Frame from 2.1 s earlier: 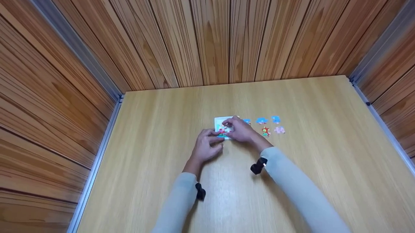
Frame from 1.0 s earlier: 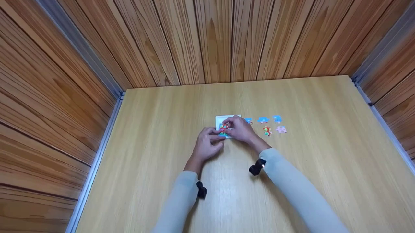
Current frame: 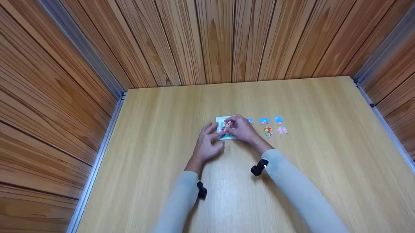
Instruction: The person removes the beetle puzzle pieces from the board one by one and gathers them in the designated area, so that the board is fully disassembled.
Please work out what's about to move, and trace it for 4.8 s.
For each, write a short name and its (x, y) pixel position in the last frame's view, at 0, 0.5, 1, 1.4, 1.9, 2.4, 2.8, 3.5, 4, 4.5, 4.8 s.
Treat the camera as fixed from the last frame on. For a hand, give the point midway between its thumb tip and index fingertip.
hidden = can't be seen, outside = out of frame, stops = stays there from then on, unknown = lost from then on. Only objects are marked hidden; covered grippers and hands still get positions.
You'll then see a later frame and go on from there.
blue, red and yellow edge puzzle piece: (226, 125) (231, 122) (237, 118) (243, 117) (248, 122) (251, 128) (252, 132) (252, 134) (252, 134) (249, 134) hidden
right hand: (229, 127) (233, 123) (241, 119) (246, 118) (252, 123) (255, 129) (256, 133) (257, 135) (258, 135) (251, 130) (244, 128)

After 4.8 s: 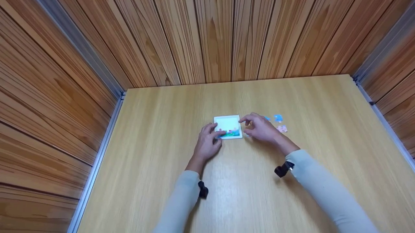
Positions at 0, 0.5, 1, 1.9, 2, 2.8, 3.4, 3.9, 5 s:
blue, green and pink corner puzzle piece: (236, 133) (236, 133) (230, 133) (230, 132) (230, 132) (230, 133) (230, 132) (231, 131) (249, 121)
right hand: (244, 127) (234, 130) (231, 134) (231, 134) (231, 134) (232, 134) (232, 133) (233, 132) (251, 121)

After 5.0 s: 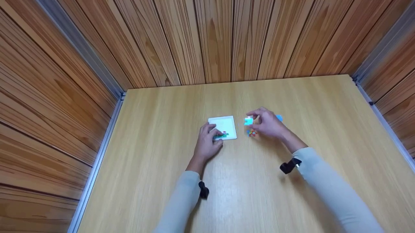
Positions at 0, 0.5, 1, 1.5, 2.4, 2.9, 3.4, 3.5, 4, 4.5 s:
blue, green and pink corner puzzle piece: (249, 121) (260, 119) (270, 123) (281, 129) (286, 140) stops
right hand: (251, 121) (263, 120) (272, 124) (283, 131) (288, 141) (288, 140) (279, 133) (275, 133) (257, 131) (242, 132)

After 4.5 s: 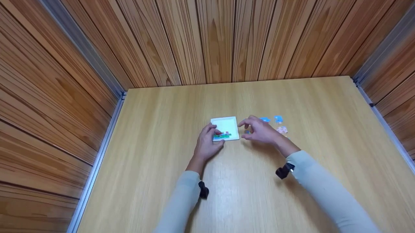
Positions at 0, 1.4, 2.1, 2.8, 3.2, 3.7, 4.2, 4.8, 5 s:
green edge puzzle piece: (226, 135) (226, 136) (226, 136) (228, 135) (234, 137) (244, 133) (256, 130) (269, 132) (271, 135)
right hand: (243, 132) (229, 137) (230, 137) (232, 137) (238, 138) (247, 134) (260, 131) (272, 133) (275, 136)

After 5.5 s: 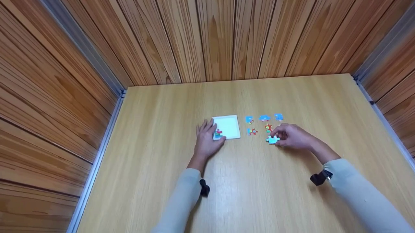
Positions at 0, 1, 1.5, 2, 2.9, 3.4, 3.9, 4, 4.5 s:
right hand: (276, 142) (270, 139) (255, 134) (237, 134) (228, 133) stops

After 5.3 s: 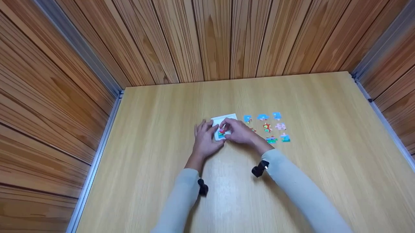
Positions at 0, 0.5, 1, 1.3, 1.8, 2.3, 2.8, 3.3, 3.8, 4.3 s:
green and red corner puzzle piece: (221, 133) (221, 134) (227, 132) (232, 131) (242, 129) (250, 133) (254, 139) (254, 141) stops
right hand: (226, 133) (225, 132) (230, 130) (235, 127) (245, 125) (253, 131) (257, 136) (256, 139) (256, 140) (261, 133)

